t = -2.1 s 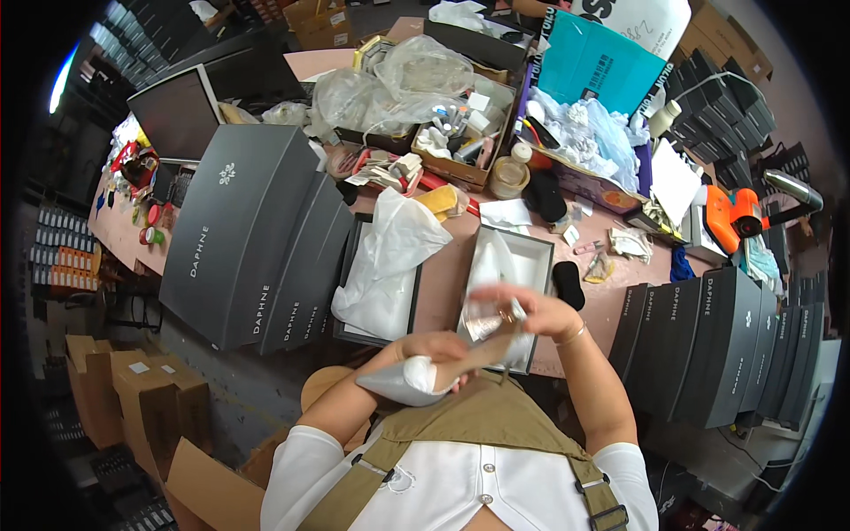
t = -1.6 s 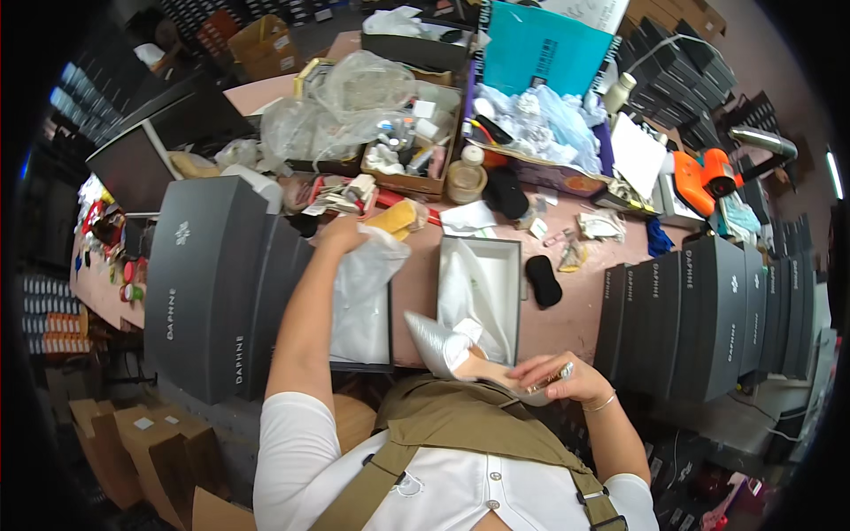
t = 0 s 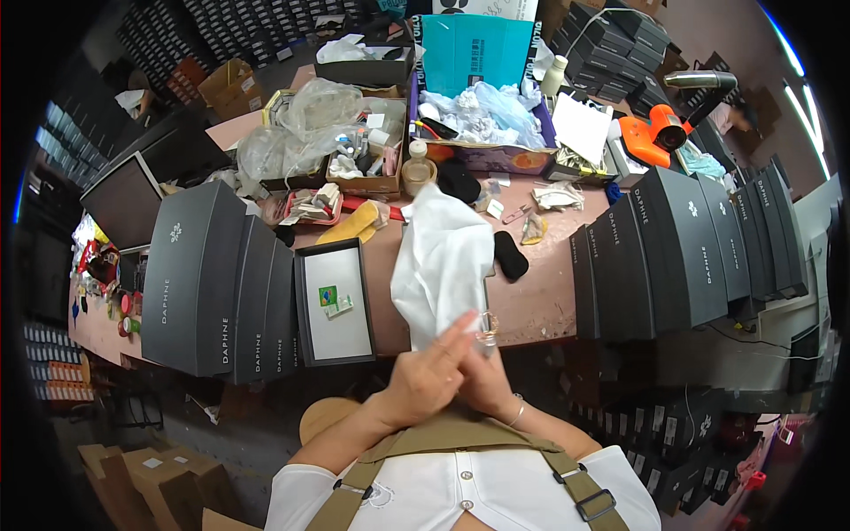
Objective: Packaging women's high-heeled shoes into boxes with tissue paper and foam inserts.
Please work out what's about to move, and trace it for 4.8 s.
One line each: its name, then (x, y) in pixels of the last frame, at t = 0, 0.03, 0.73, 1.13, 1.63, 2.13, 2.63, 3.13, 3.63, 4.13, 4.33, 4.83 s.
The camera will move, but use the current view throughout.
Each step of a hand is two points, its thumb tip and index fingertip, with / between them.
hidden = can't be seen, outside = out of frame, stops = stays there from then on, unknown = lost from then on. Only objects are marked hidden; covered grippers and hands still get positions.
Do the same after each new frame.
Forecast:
silver high-heeled shoe: (483, 332) (483, 341) (435, 333) (405, 327) hidden hidden hidden hidden hidden hidden hidden hidden
white tissue shoe bag: (442, 268) (448, 264) (465, 298) (422, 340) (423, 341) (487, 282) (442, 266) (527, 230) (433, 268) stops
left hand: (438, 359)/(456, 320) (444, 360)/(463, 322) (460, 376)/(481, 357) (389, 352)/(390, 321) (377, 358)/(390, 337) (458, 260)/(440, 238) (381, 309)/(384, 295) (479, 283)/(470, 278) (439, 303)/(443, 289) (344, 318)/(338, 303) (342, 317)/(342, 305) (346, 310)/(347, 306)
right hand: (457, 344)/(450, 320) (462, 338)/(453, 316) (447, 326)/(438, 305) (460, 333)/(455, 296) (414, 424)/(384, 417) (503, 315)/(508, 259) (468, 266)/(461, 245) (570, 240)/(557, 216) (452, 270)/(448, 253) (459, 304)/(454, 282) (464, 316)/(459, 297) (456, 321)/(450, 306)

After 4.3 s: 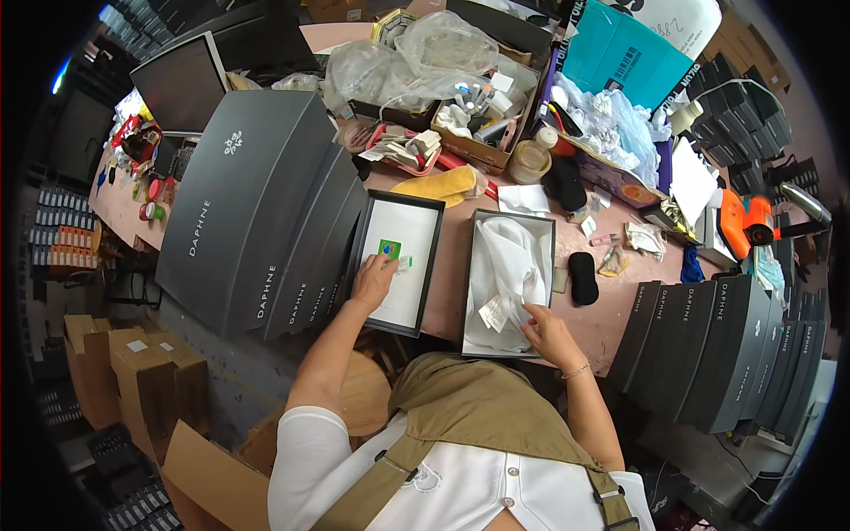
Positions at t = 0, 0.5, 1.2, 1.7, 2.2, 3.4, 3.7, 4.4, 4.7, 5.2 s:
grey shoebox base: (510, 285) (510, 285) (510, 285) (510, 285) (510, 285) (510, 285) (510, 285) (488, 290) (481, 286) (760, 358)
grey DAPHNE shoebox lid: (396, 263) (396, 263) (396, 263) (396, 263) (396, 263) (396, 263) (394, 260) (496, 279) (495, 285) (775, 358)
small white and green desiccant packet: (402, 264) (402, 264) (400, 278) (404, 277) (410, 274) (523, 286) (523, 286) hidden hidden hidden
left hand: (393, 274)/(398, 262) (400, 269)/(403, 264) (404, 296)/(406, 294) (400, 285)/(386, 276) (413, 282)/(406, 262) (487, 256)/(495, 238) (423, 303)/(411, 294) (449, 293)/(444, 280) (452, 288)/(456, 288) (715, 405)/(728, 362)
right hand: (524, 327)/(526, 306) (514, 330)/(514, 310) (498, 327)/(497, 308) (495, 331)/(493, 312) (499, 338)/(500, 318) (484, 344)/(487, 342) (486, 342)/(483, 339) (523, 287)/(530, 282) (514, 300)/(525, 285) (754, 447)/(778, 427)

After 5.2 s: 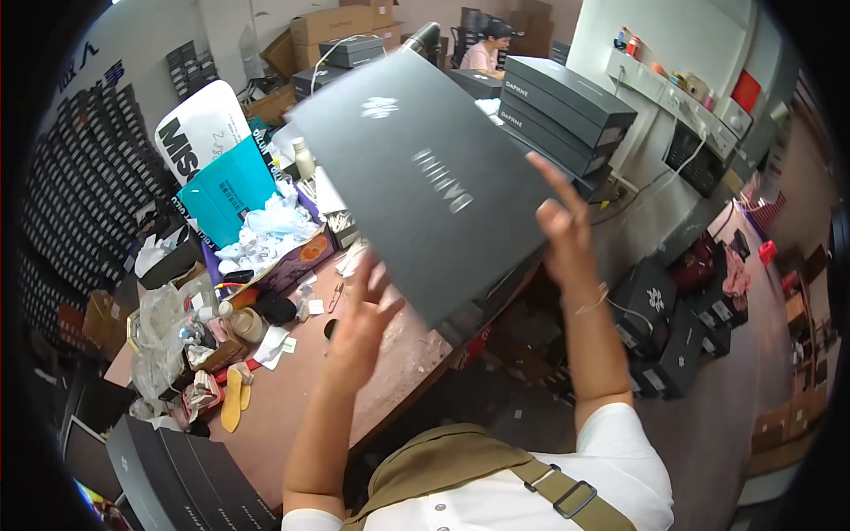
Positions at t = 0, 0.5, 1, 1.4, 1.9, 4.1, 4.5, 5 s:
grey shoebox base: (422, 199) (443, 210) stops
grey DAPHNE shoebox lid: (418, 179) (470, 161) stops
grey DAPHNE shoebox lid: (130, 478) (130, 471) (216, 456) (317, 391) (256, 455) stops
grey shoebox base: (157, 478) (159, 474) (227, 463) (315, 398) (289, 383) stops
silver high-heeled shoe: hidden hidden hidden hidden hidden (282, 466) (289, 403) (287, 344)
white tissue shoe bag: hidden hidden hidden hidden (304, 375) (318, 475) (306, 434) (232, 445)
left hand: (362, 310)/(372, 263) (119, 474)/(105, 465) (215, 498)/(209, 487) (292, 425)/(301, 422) (257, 425)/(255, 417) (294, 496)/(298, 481) (295, 457)/(297, 446) (224, 461)/(217, 461)
right hand: (527, 215)/(524, 166) (504, 288)/(480, 279) (288, 452)/(283, 435) (346, 391)/(356, 393) (321, 398)/(315, 379) (247, 408)/(237, 399) (262, 390)/(247, 373) (314, 349)/(316, 335)

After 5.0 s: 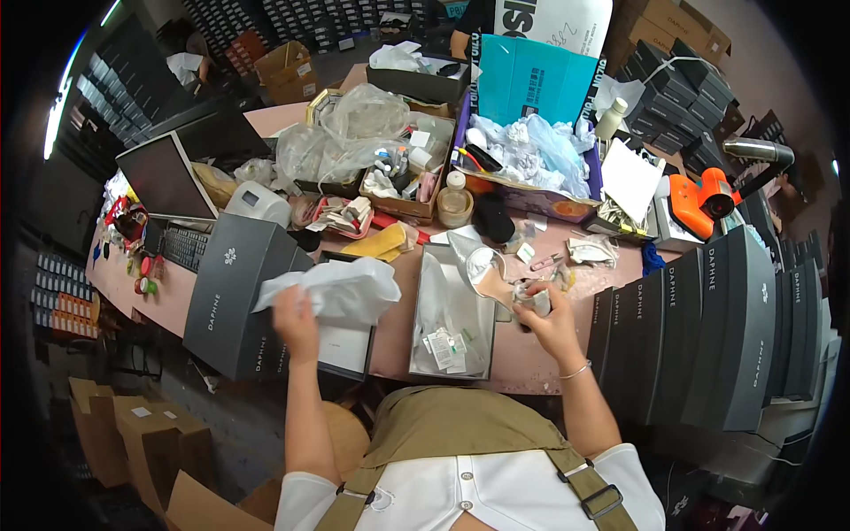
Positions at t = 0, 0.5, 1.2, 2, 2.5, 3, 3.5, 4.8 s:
silver high-heeled shoe: (494, 279) (400, 314) (421, 335) (410, 348) (416, 352) (404, 347) (415, 338) (419, 324)
white tissue shoe bag: (332, 292) (339, 309) stops
white foam toe insert: (479, 264) (401, 296) (412, 311) (463, 330) (463, 330) (463, 330) hidden (411, 319)
left hand: (311, 302)/(302, 294) (373, 300)/(415, 308) (381, 313)/(420, 313) (382, 280)/(400, 281) (400, 288)/(401, 273) (380, 277)/(384, 265) (402, 322)/(419, 324) (416, 321)/(418, 307)
right hand: (516, 309)/(527, 299) (422, 330)/(428, 307) (423, 324)/(424, 321) (377, 316)/(390, 319) (397, 363)/(389, 340) (366, 335)/(379, 321) (451, 328)/(444, 326) (418, 312)/(425, 313)

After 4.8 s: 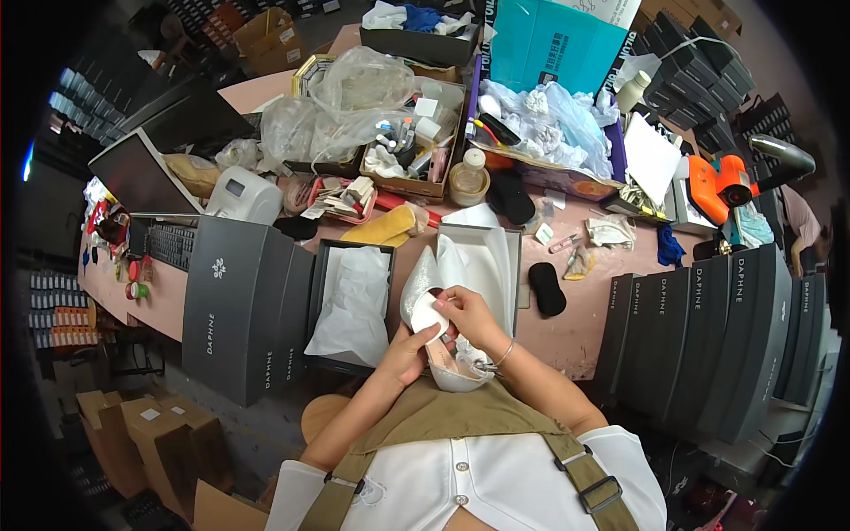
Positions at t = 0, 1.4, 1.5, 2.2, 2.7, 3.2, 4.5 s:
silver high-heeled shoe: (437, 325) (386, 306) (379, 302) (324, 322) stops
white tissue shoe bag: (458, 268) (458, 268) (458, 268) (468, 292) (475, 286) (442, 319) (390, 287)
left hand: (434, 322)/(433, 302) (363, 300)/(362, 290) (359, 298)/(352, 286) (464, 336)/(458, 321) (478, 297)/(429, 263) (416, 294)/(389, 272) (300, 289)/(329, 260)
right hand: (434, 309)/(441, 308) (454, 322)/(461, 288) (455, 330)/(460, 296) (469, 316)/(479, 300) (481, 308)/(481, 287) (486, 327)/(475, 304) (586, 299)/(566, 279)

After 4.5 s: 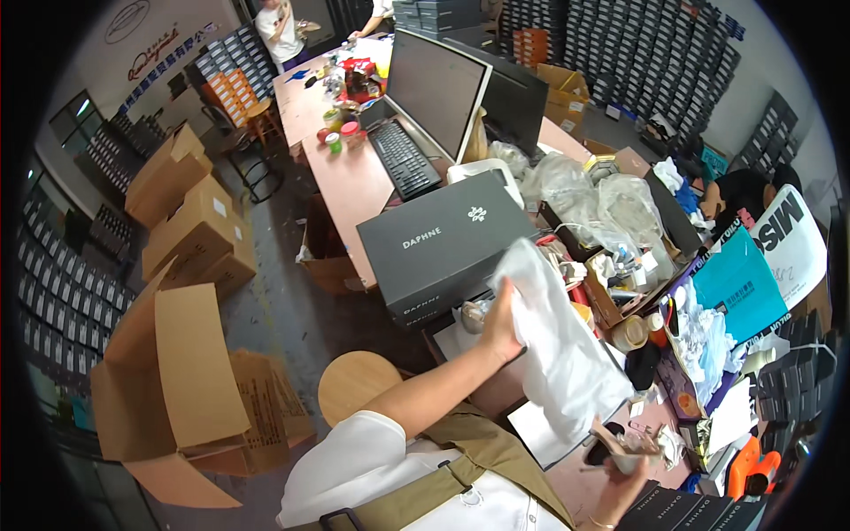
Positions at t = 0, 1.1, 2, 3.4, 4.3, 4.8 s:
silver high-heeled shoe: (618, 447) (555, 417) (535, 404) (545, 426) (527, 402) (538, 399)
white tissue shoe bag: (560, 345) (589, 393) stops
white foam toe insert: hidden hidden hidden (601, 391) (598, 388) (544, 394)
left hand: (520, 287)/(549, 291) (547, 374)/(560, 400) (528, 364)/(544, 386) (565, 356)/(566, 373) (533, 363)/(548, 391) (533, 354)/(555, 382)
right hand: (645, 459)/(639, 441) (560, 397)/(575, 388) (576, 418)/(581, 411) (538, 395)/(539, 396) (581, 396)/(586, 392) (562, 414)/(567, 400)

